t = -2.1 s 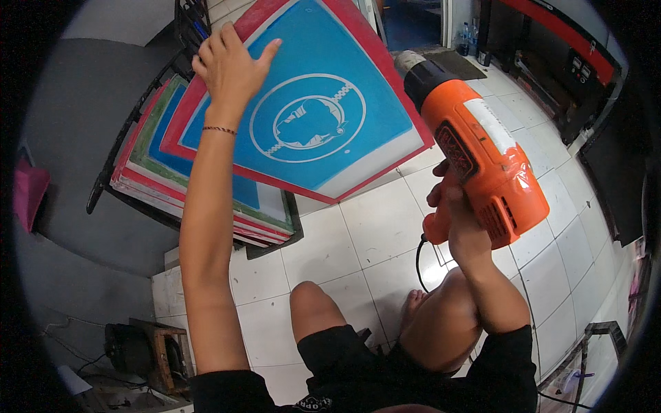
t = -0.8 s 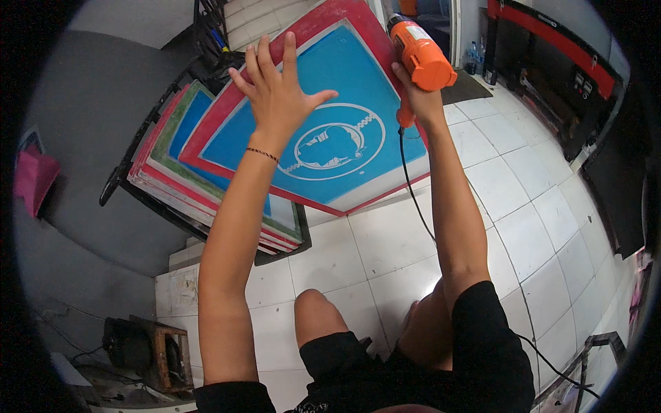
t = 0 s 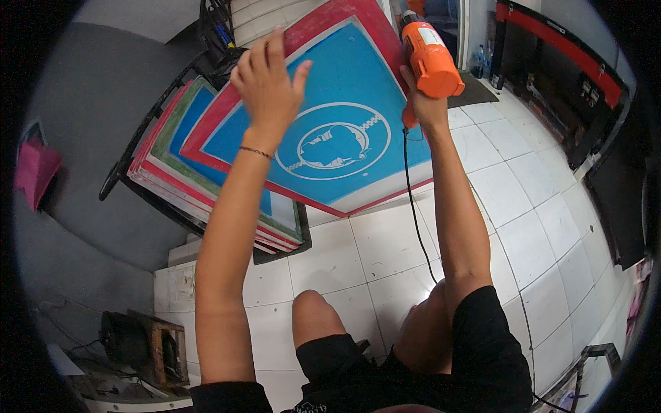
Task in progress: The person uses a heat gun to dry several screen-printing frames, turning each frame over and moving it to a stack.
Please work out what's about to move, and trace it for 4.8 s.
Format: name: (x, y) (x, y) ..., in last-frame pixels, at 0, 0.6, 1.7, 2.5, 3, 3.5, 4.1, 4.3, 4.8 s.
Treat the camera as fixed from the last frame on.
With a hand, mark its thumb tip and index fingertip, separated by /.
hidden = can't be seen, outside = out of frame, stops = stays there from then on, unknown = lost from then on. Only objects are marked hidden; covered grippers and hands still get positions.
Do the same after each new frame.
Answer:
orange heat gun: (430, 60) (565, 123) (481, 212) (483, 220) (475, 220) (473, 216) (483, 206) (472, 210) (448, 217)
red screen-printing frame with blue mesh and round logo: (323, 128) (324, 130) (323, 140) (335, 136) stops
left hand: (313, 64)/(282, 29) (267, 56)/(253, 50) (277, 67)/(253, 69) (269, 69)/(257, 69) (270, 70)/(258, 69) (270, 71)/(258, 71) (256, 82)/(255, 81) (253, 83)/(253, 80) (255, 81)/(259, 78)
right hand: (403, 70)/(409, 66) (537, 150)/(535, 124) (453, 246)/(457, 230) (457, 250)/(458, 242) (447, 256)/(450, 241) (445, 251)/(448, 241) (449, 240)/(453, 231) (443, 249)/(446, 229) (420, 259)/(424, 232)

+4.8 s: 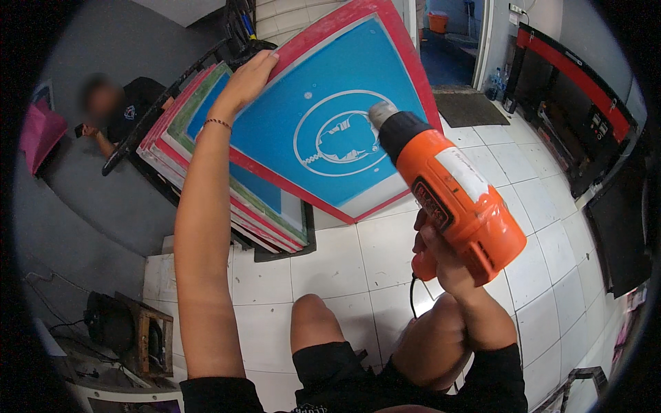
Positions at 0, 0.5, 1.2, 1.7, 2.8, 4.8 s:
orange heat gun: (449, 189) (402, 216) (377, 210) (380, 211) (370, 227) (380, 232)
left hand: (274, 55)/(275, 57) (285, 53)/(286, 56) (291, 52)/(293, 54) (293, 53)/(295, 54) (296, 54)/(296, 57) (290, 52)/(291, 55)
right hand: (419, 233)/(423, 205) (378, 263)/(379, 240) (361, 253)/(361, 237) (362, 259)/(361, 239) (349, 275)/(354, 257) (363, 281)/(360, 249)

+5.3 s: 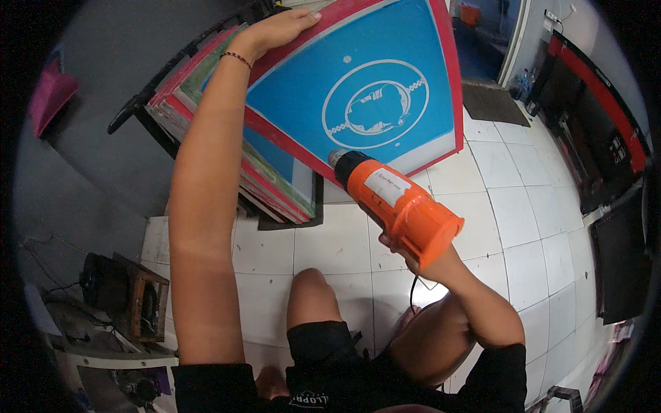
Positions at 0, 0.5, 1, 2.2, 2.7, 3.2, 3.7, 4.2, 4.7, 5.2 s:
orange heat gun: (396, 203) (402, 200) (406, 200) (406, 206) (406, 207) (408, 208) (409, 207) (412, 205) (417, 203) (423, 199)
left hand: (316, 18)/(316, 18) (320, 16)/(318, 23) (318, 17)/(318, 21) (312, 23)/(301, 21) (312, 23)/(301, 18) (308, 25)/(294, 20) stops
right hand: (378, 245)/(385, 221) (384, 222)/(392, 214) (389, 217)/(394, 211) (396, 222)/(402, 215) (395, 223)/(402, 220) (398, 224)/(403, 220) (399, 224)/(403, 219) (400, 221)/(405, 218) (404, 217)/(409, 216) (409, 216)/(416, 209)

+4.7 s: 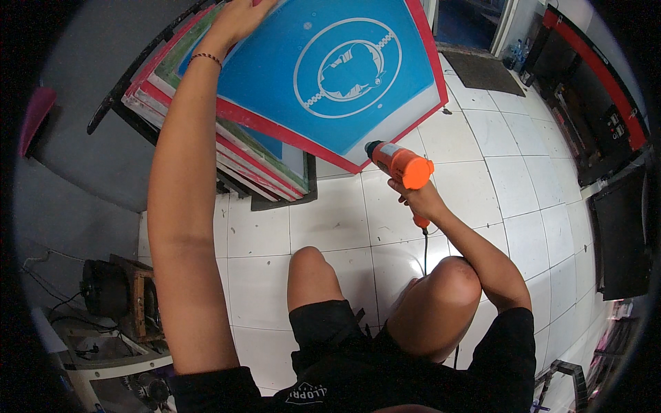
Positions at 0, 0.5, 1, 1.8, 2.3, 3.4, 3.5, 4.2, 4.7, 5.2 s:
orange heat gun: (403, 166) (409, 162) (398, 170) (396, 173) (406, 165) (402, 172) (402, 172) (403, 170) (400, 173) (416, 157)
right hand: (389, 182)/(395, 180) (395, 180)/(402, 174) (386, 187)/(391, 183) (385, 191)/(391, 186) (393, 184)/(400, 178) (391, 188)/(396, 185) (390, 189)/(396, 185) (391, 187)/(397, 185) (389, 191)/(395, 186) (404, 175)/(411, 172)

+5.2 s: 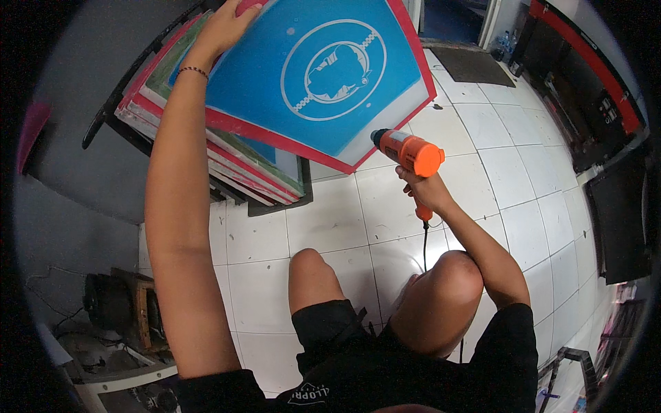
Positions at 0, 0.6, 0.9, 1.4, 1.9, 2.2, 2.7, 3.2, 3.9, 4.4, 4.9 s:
orange heat gun: (410, 153) (431, 138) (432, 141) (441, 138) (443, 135) (444, 136) (446, 136) (450, 137) (462, 135) (474, 134) (483, 125)
left hand: (260, 6)/outside (263, 5)/outside (258, 4)/(249, 0) (255, 4)/(246, 3) (258, 2)/(249, 1) (256, 3)/(248, 1) (257, 3)/outside (256, 2)/outside (254, 3)/outside (231, 12)/(219, 18) (243, 19)/(224, 23)
right hand: (399, 172)/(405, 168) (413, 148)/(416, 151) (414, 151)/(416, 154) (422, 145)/(423, 148) (425, 143)/(425, 145) (425, 142)/(426, 144) (425, 142)/(426, 144) (430, 140)/(430, 143) (443, 140)/(442, 148) (462, 149)/(464, 145) (476, 147)/(477, 138)

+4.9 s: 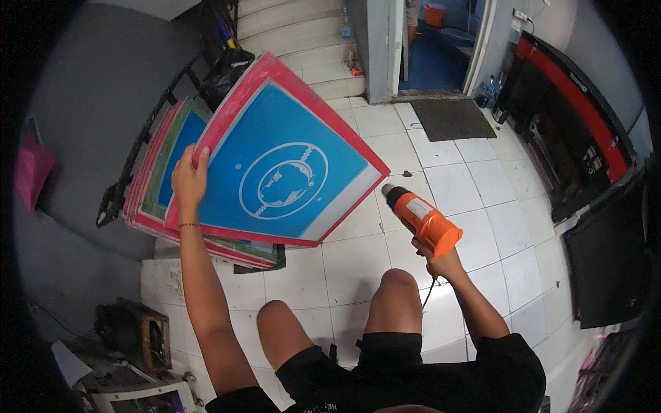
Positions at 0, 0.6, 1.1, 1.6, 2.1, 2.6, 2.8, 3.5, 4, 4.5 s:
orange heat gun: (422, 221) (411, 215) (427, 236) (394, 254) (397, 256) (401, 249) (399, 248) (399, 241) stops
left hand: (204, 150)/(192, 145) (208, 147)/(195, 141) (207, 148)/(193, 141) (209, 145)/(198, 142) (208, 144)/(198, 138) (206, 144)/(198, 138) (204, 144)/(198, 139) (212, 146)/(198, 139) (217, 152)/(199, 143) (218, 152)/(200, 143)
right hand: (410, 246)/(417, 232) (398, 236)/(406, 226) (408, 253)/(412, 248) (375, 265)/(383, 269) (380, 267)/(382, 269) (382, 260)/(388, 260) (382, 259)/(386, 259) (381, 251)/(385, 248) (377, 253)/(382, 250) (375, 251)/(381, 249)

